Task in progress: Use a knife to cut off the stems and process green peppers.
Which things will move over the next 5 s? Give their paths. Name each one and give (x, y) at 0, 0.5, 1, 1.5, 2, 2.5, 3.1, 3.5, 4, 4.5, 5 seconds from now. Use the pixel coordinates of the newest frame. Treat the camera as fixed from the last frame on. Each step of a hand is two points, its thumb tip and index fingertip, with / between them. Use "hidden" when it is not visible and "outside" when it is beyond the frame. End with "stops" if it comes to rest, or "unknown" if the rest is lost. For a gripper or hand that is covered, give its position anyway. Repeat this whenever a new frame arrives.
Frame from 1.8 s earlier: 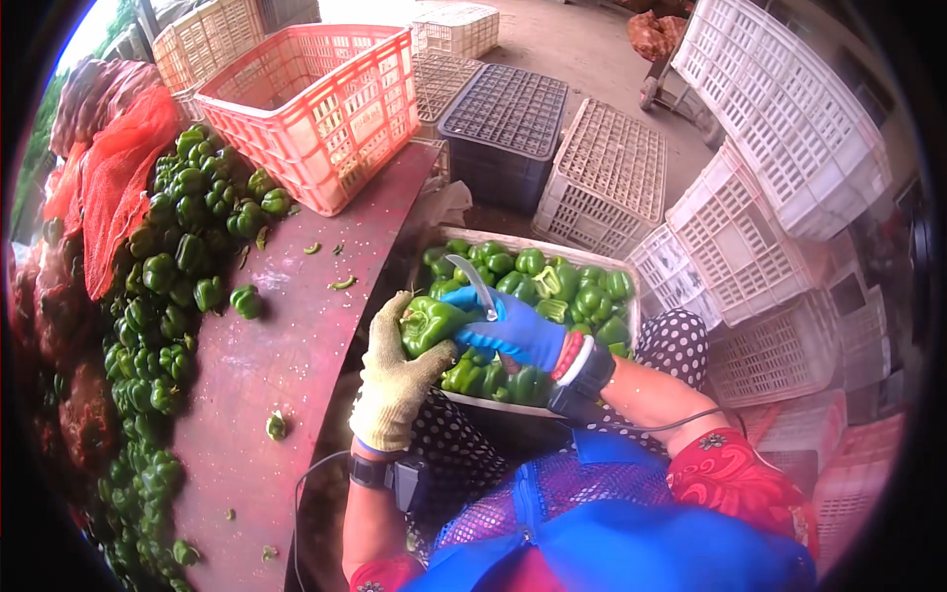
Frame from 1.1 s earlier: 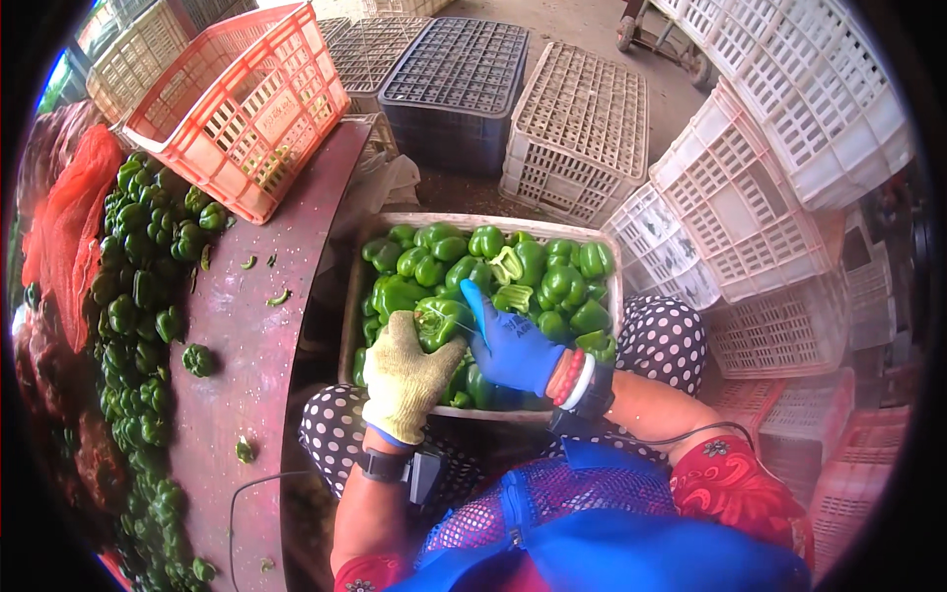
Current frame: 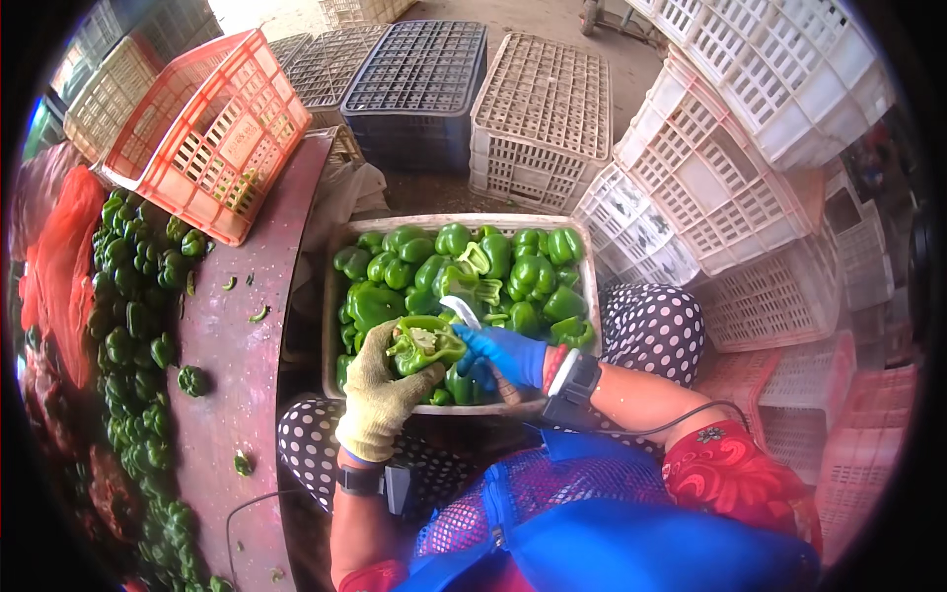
curved knife with wooden handle: (476, 329) (464, 315) (471, 322) (478, 329) (466, 301) (490, 375) (466, 321) (483, 312) (486, 304) (495, 285) (486, 296)
green bell pepper: (425, 343) (427, 328) (431, 316) (443, 337) (425, 298) (432, 348) hidden hidden hidden hidden hidden
left hand: (438, 368)/(410, 324) (432, 344)/(405, 348) (425, 326)/(409, 326) (442, 342)/(426, 352) (245, 451)/(272, 444) (466, 363)/(430, 333) (354, 352)/(317, 353) (351, 337)/(318, 343) (360, 334)/(320, 343) (345, 320)/(325, 326) (290, 473)/(275, 473)
right hand: (456, 348)/(454, 344) (432, 337)/(425, 308) (426, 329)/(432, 303) (451, 320)/(440, 331) (460, 259)/(420, 274) (440, 316)/(416, 339) (440, 333)/(447, 338) (464, 323)/(462, 327) (469, 324)/(465, 323) (480, 256)/(459, 261) (468, 266)/(444, 281)

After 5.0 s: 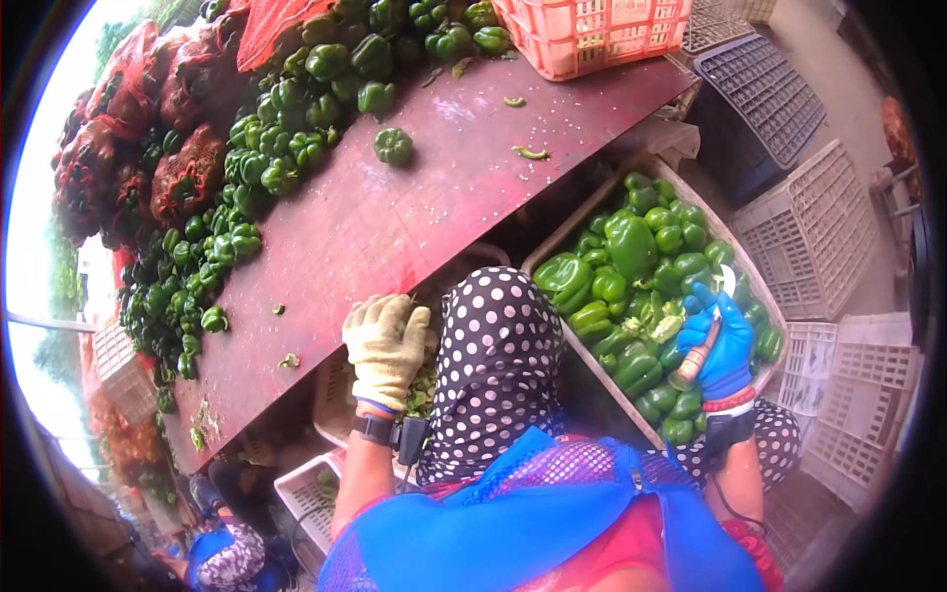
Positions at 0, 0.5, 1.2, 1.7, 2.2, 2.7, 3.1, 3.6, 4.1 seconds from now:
curved knife with wooden handle: (713, 326) (706, 320) (672, 320) (665, 309) (638, 318) (703, 302) (693, 312) (695, 306) (686, 306)
green bell pepper: (392, 147) (411, 136) (665, 284) (668, 297) (672, 292) (681, 281) (670, 306) (661, 301) (662, 315)
left hand: (415, 306)/(399, 294) (421, 150)/(398, 122) (678, 301)/(663, 276) (680, 323)/(661, 281) (681, 307)/(661, 276) (683, 304)/(678, 273) (673, 311)/(663, 309) (669, 303)/(641, 309) (680, 327)/(650, 325)
right hand: (723, 292)/(697, 283) (719, 301)/(686, 280) (665, 322)/(687, 273) (652, 326)/(674, 284) (632, 333)/(642, 303) (691, 291)/(678, 274) (675, 304)/(663, 287) (676, 300)/(669, 288) (678, 286)/(650, 293)

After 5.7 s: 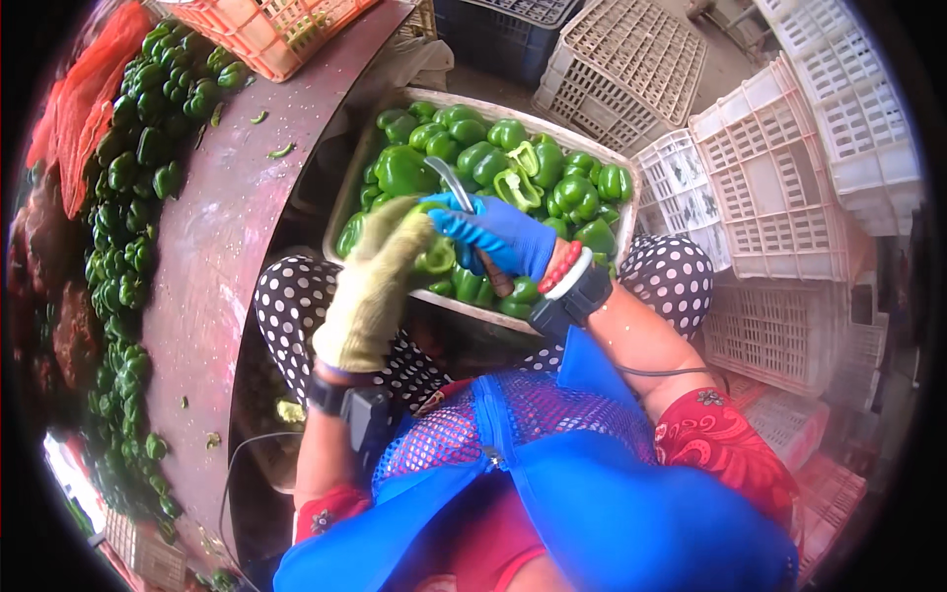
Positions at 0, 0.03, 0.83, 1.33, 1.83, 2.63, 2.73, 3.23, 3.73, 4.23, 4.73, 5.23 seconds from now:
curved knife with wooden handle: (468, 212) (467, 211) (539, 181) (513, 189) (542, 159) (624, 167) (659, 168) (744, 196) (755, 186) (754, 201) (748, 223) (746, 223)
green bell pepper: (432, 237) (433, 243) (513, 186) hidden hidden hidden hidden hidden hidden hidden hidden hidden
green bell pepper: hidden hidden hidden hidden hidden hidden hidden hidden hidden hidden (115, 261) (144, 235)
green bell pepper: hidden hidden hidden hidden hidden hidden hidden hidden hidden (122, 278) (122, 278) (157, 241)
left hand: (409, 237)/(392, 204) (425, 234)/(421, 211) (482, 220)/(453, 176) (489, 222)/(457, 180) (477, 189)/(444, 160) (336, 393)/(304, 397) (333, 371)/(319, 372) (338, 320)/(326, 311) (329, 427)/(318, 419) (287, 365)/(270, 348) (123, 253)/(107, 266) (144, 226)/(136, 227)
right hand: (442, 208)/(434, 226) (440, 214)/(435, 225) (519, 181)/(519, 181) (502, 212)/(524, 171) (530, 180)/(530, 157) (609, 133)/(577, 143) (647, 133)/(617, 139) (758, 165)/(739, 160) (756, 150)/(737, 146) (758, 154)/(740, 149) (753, 185)/(740, 178) (749, 182)/(736, 178)

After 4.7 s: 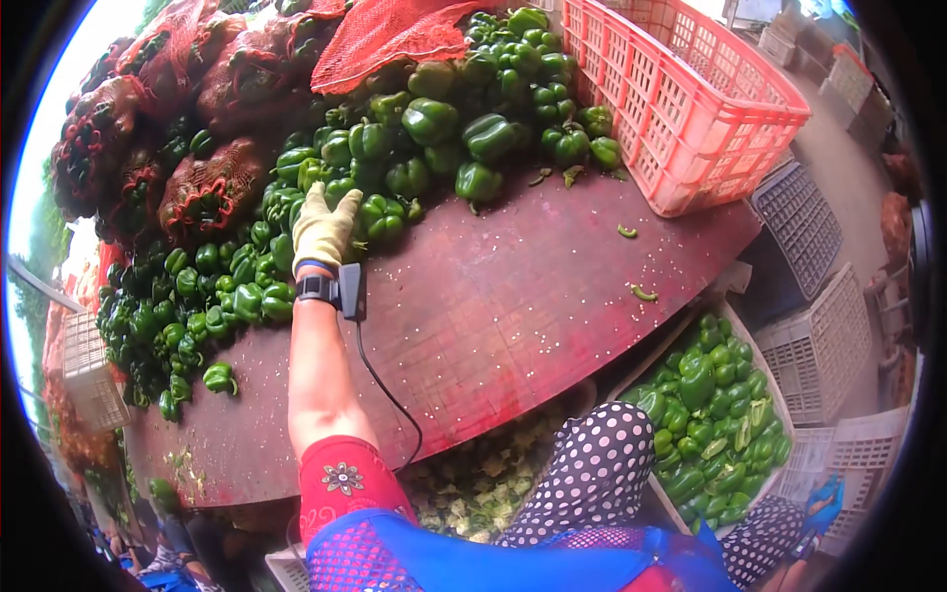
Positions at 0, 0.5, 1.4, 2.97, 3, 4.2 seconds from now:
curved knife with wooden handle: (821, 503) (821, 503) (819, 498) (811, 497) (811, 497) (806, 490)
large green bell pepper: (429, 121) (429, 121) (429, 121) (429, 121) (418, 130) (453, 273)
green bell pepper: (340, 194) (419, 216) (449, 242) (449, 242) (449, 242) hidden
green bell pepper: (380, 221) (444, 247) (509, 261) stops
left hand: (362, 200)/(323, 187) (441, 217)/(411, 197) (354, 184)/(334, 176) (466, 188)/(445, 186) (456, 172)/(432, 169) (419, 148)/(397, 162)
right hand: (840, 478)/(835, 470) (840, 475)/(834, 469) (840, 467)/(834, 460) (828, 469)/(823, 466) (829, 469)/(823, 467) (828, 460)/(822, 463)

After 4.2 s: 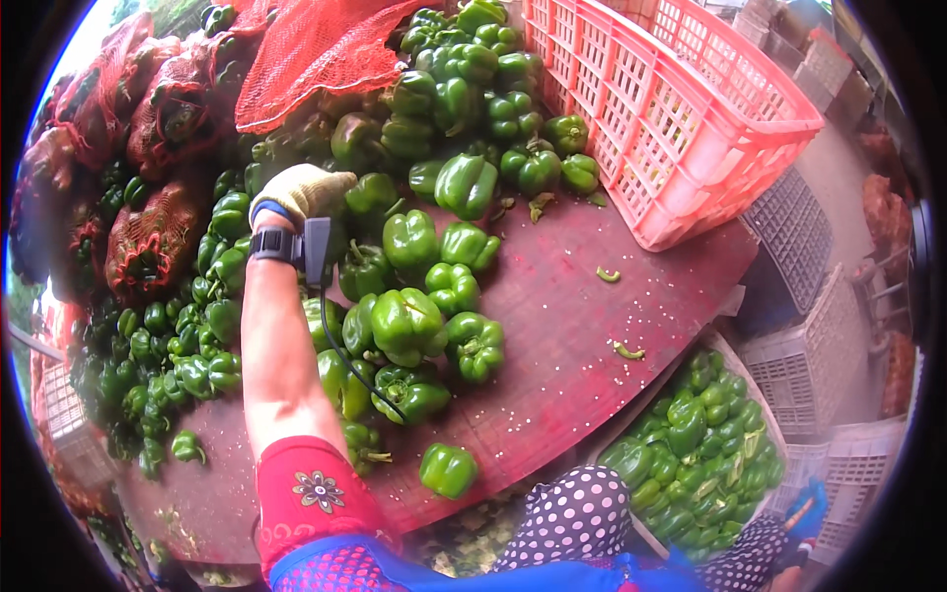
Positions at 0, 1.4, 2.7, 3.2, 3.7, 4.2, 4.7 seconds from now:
curved knife with wooden handle: (800, 512) (783, 500) (751, 491) (716, 493) (704, 492) stops
large green bell pepper: (407, 326) (481, 312) (683, 442) (677, 453) (676, 458) (687, 472) (674, 459)
left hand: (354, 181)/(331, 198) (518, 390)/(468, 295) (721, 484)/(728, 463) (721, 492)/(719, 462) (719, 507)/(711, 480) (732, 509)/(728, 483) (724, 493)/(726, 463)
right hand: (823, 481)/(817, 485) (797, 461)/(787, 463) (748, 484)/(745, 444) (714, 501)/(742, 447) (694, 498)/(737, 445) (692, 497)/(711, 461) (697, 495)/(709, 467)

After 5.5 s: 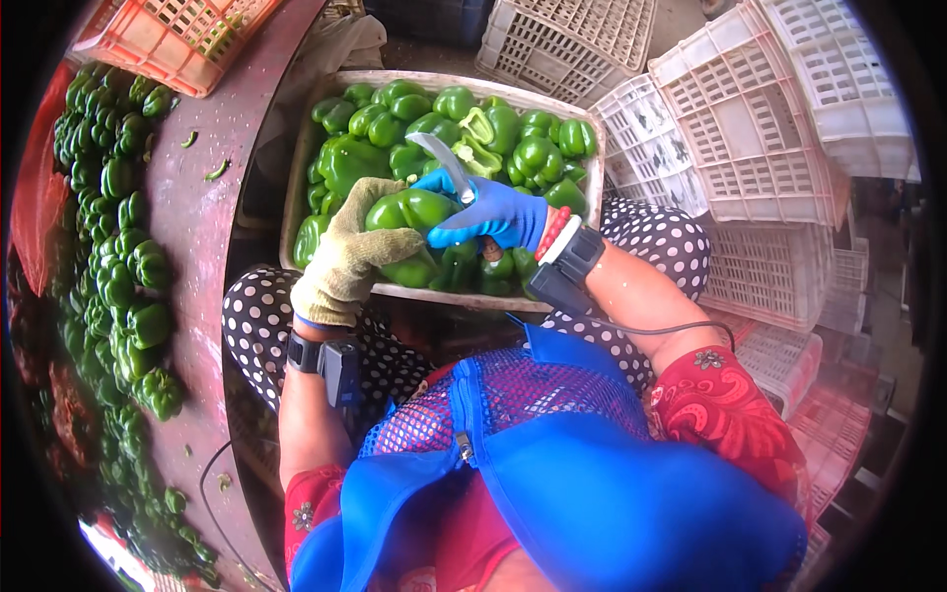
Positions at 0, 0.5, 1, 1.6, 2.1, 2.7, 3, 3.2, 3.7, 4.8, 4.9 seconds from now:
curved knife with wooden handle: (463, 189) (561, 151) (504, 229) (489, 183) (495, 179) (489, 182) (475, 180) (466, 183) (458, 198) (457, 196) (454, 205)
large green bell pepper: (411, 229) (315, 171) (342, 179) (427, 182) (444, 185) (436, 190) (423, 195) (415, 211) (432, 221) (418, 206) (426, 216)
left hand: (415, 236)/(405, 190) (279, 174)/(305, 142) (296, 169)/(313, 138) (407, 197)/(385, 138) (434, 206)/(431, 208) (436, 193)/(428, 204) (400, 183)/(412, 193) (382, 176)/(407, 183) (432, 194)/(423, 219) (390, 165)/(404, 179) (396, 169)/(411, 187)
right hand: (435, 237)/(409, 200) (523, 173)/(506, 150) (499, 251)/(497, 215) (447, 197)/(436, 167) (452, 205)/(433, 160) (443, 208)/(433, 188) (432, 192)/(429, 199) (431, 171)/(423, 198) (429, 181)/(418, 211) (427, 176)/(413, 202) (423, 182)/(409, 212)

